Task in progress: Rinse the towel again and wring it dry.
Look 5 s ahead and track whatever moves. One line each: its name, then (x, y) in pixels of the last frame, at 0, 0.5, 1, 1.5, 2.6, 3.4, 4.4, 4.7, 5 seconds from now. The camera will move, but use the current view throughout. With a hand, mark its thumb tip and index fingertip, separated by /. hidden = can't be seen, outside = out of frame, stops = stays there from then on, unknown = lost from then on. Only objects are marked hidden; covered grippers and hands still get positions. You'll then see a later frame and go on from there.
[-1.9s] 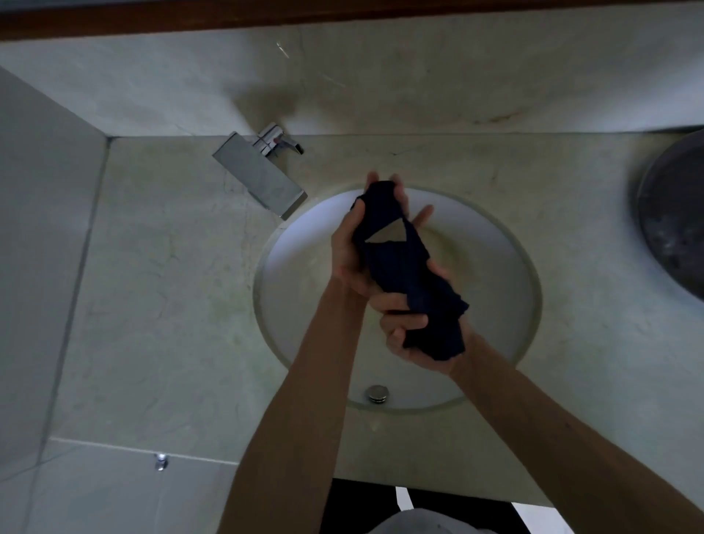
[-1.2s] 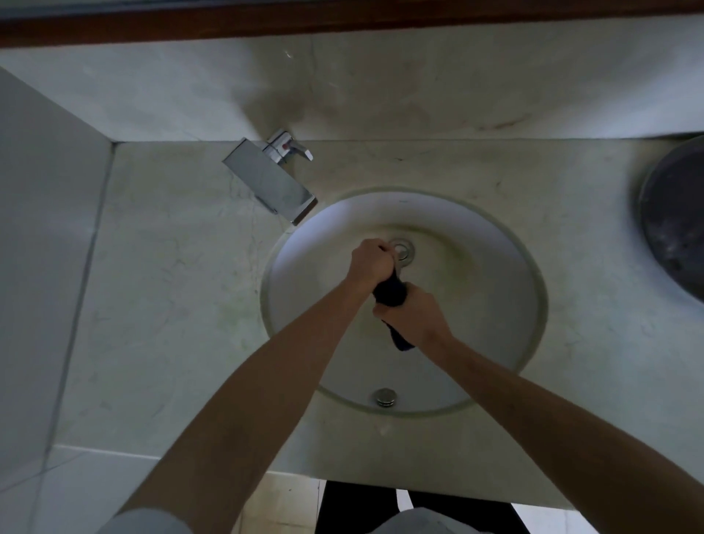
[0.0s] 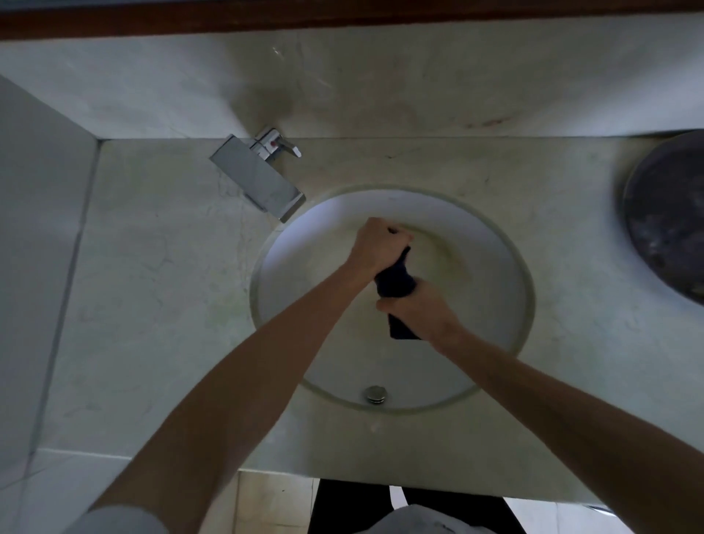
dark blue towel: (396, 285) (395, 290) (399, 275) (390, 285) (380, 300) (435, 246) (487, 213) (498, 222) (471, 239)
left hand: (402, 243)/(410, 250) (404, 242)/(403, 248) (388, 208)/(406, 204) (396, 255)/(397, 264) (380, 263)/(366, 262) (429, 228)/(426, 216) (405, 207)/(421, 175) (411, 196)/(434, 182) (408, 184)/(428, 172)
right hand: (380, 307)/(393, 305) (387, 315)/(398, 304) (404, 283)/(356, 297) (366, 297)/(388, 314) (394, 315)/(405, 305) (463, 219)/(470, 163) (563, 148)/(540, 150) (593, 133)/(554, 140) (557, 169)/(541, 187)

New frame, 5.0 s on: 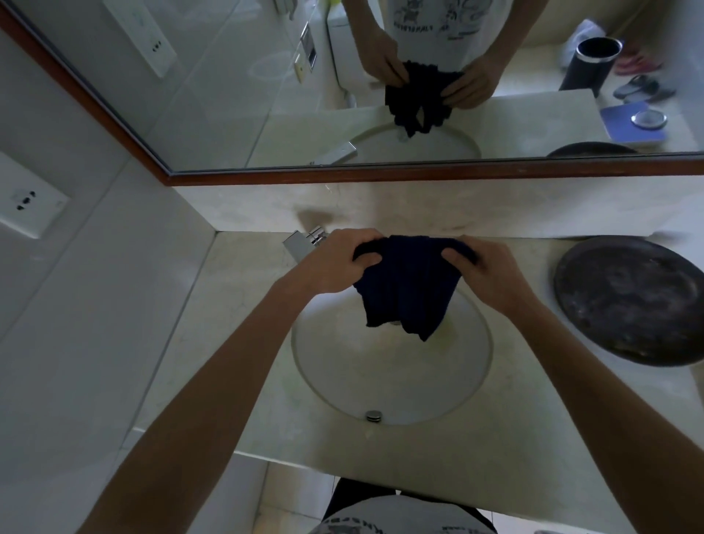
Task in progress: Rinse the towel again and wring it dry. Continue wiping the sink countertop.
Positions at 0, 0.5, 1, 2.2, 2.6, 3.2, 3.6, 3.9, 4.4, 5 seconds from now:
dark blue towel: (409, 281) (406, 307) (302, 309) (235, 254) (225, 279) (198, 348) (184, 384) (190, 405) (286, 427) (390, 445)
left hand: (375, 252)/(385, 248) (372, 282)/(377, 280) (272, 283)/(277, 277) (240, 244)/(234, 231) (235, 270)/(228, 251) (206, 338)/(198, 315) (193, 372)/(185, 347) (197, 392)/(184, 368) (301, 408)/(275, 385) (393, 411)/(370, 392)
right hand: (448, 248)/(448, 258) (430, 254)/(414, 264) (317, 284)/(325, 274) (286, 243)/(292, 229) (289, 249)/(297, 233) (287, 247)/(297, 235) (286, 247)/(297, 234) (287, 248)/(299, 233) (288, 248)/(297, 228) (289, 245)/(296, 224)

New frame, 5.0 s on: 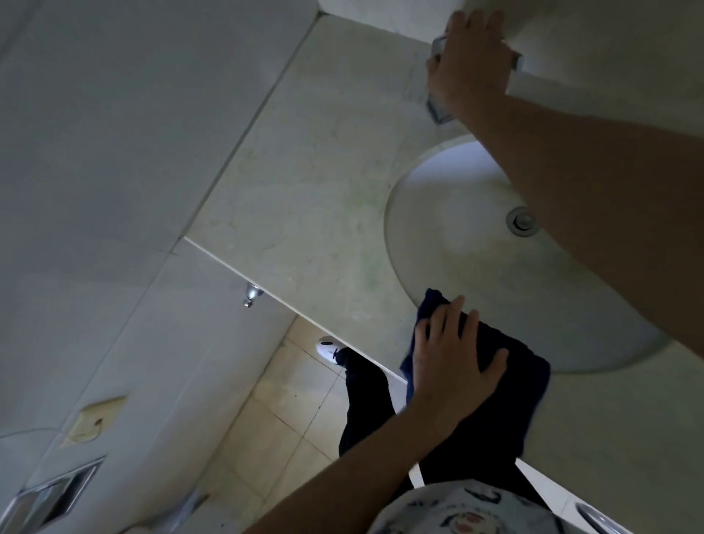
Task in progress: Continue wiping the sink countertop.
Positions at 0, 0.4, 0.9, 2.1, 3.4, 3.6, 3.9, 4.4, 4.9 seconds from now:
dark blue towel: (479, 380) (471, 390) (363, 195) (390, 80) (316, 232) (319, 233) (353, 272) (432, 330) (431, 323)
left hand: (502, 346)/(470, 308) (510, 346)/(459, 320) (380, 185)/(365, 171) (412, 64)/(405, 45) (339, 229)/(329, 188) (345, 234)/(331, 186) (387, 272)/(363, 222) (467, 303)/(431, 289) (444, 283)/(430, 271)
right hand: (440, 54)/(465, 18) (439, 56)/(463, 30) (438, 59)/(460, 41) (440, 56)/(458, 45) (439, 58)/(462, 34) stops

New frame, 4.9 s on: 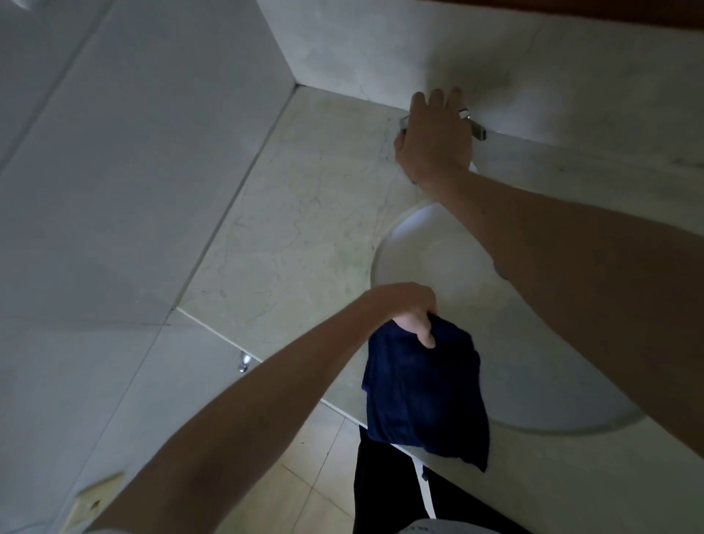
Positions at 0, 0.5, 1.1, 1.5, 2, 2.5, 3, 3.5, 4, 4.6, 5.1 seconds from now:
dark blue towel: (425, 388) (369, 221) (370, 157) (357, 202) (355, 227) (359, 135) (364, 157) (381, 123) (406, 121) (385, 114) (395, 124)
left hand: (434, 344)/(419, 332) (354, 190)/(351, 185) (393, 147)/(392, 124) (383, 196)/(381, 165) (362, 201)/(363, 185) (358, 107)/(364, 84) (380, 178)/(381, 141) (371, 143)/(373, 120) (398, 138)/(402, 130) (386, 133)/(368, 127) (411, 120)/(405, 127)

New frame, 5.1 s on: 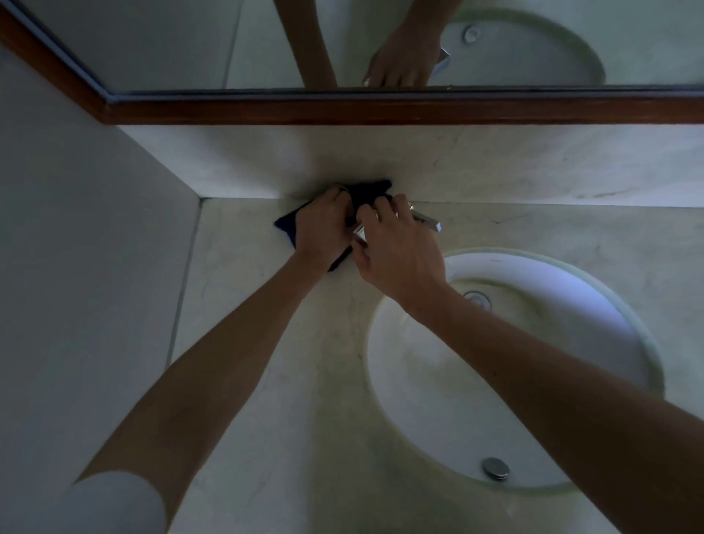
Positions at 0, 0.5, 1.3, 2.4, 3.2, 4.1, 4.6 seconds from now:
dark blue towel: (333, 220) (359, 210) (358, 213) (437, 215) (411, 262) (501, 239) (507, 317)
left hand: (350, 214)/(344, 220) (344, 227)/(351, 222) (360, 282)/(343, 253) (357, 278)/(334, 254) (352, 270)/(339, 262) (392, 297)/(391, 284) (489, 281)/(521, 288)
right hand: (360, 237)/(371, 220) (358, 238)/(371, 220) (457, 197)/(453, 181) (418, 242)/(416, 195) (402, 294)/(391, 268) (497, 265)/(498, 213) (508, 302)/(505, 281)

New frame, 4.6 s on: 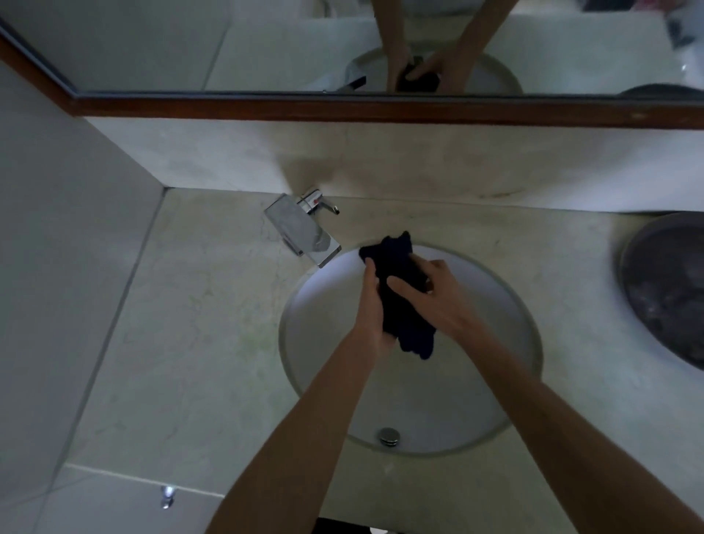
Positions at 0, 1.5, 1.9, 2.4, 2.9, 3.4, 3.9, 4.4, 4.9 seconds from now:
dark blue towel: (400, 294) (430, 261) (445, 269) (440, 267) (419, 228) (443, 232) (514, 248) (523, 253) (554, 295)
left hand: (376, 257)/(414, 268) (414, 255)/(398, 248) (445, 310)/(425, 269) (410, 245)/(427, 229) (382, 300)/(392, 284) (377, 364)/(377, 363) (423, 401)/(423, 401) (425, 404)/(417, 417) (424, 403)/(419, 419)
right hand: (391, 276)/(401, 262) (434, 232)/(447, 255) (448, 243)/(451, 254) (469, 227)/(469, 242) (401, 236)/(396, 218) (423, 242)/(415, 214) (498, 250)/(502, 224) (508, 250)/(515, 219) (541, 287)/(575, 267)

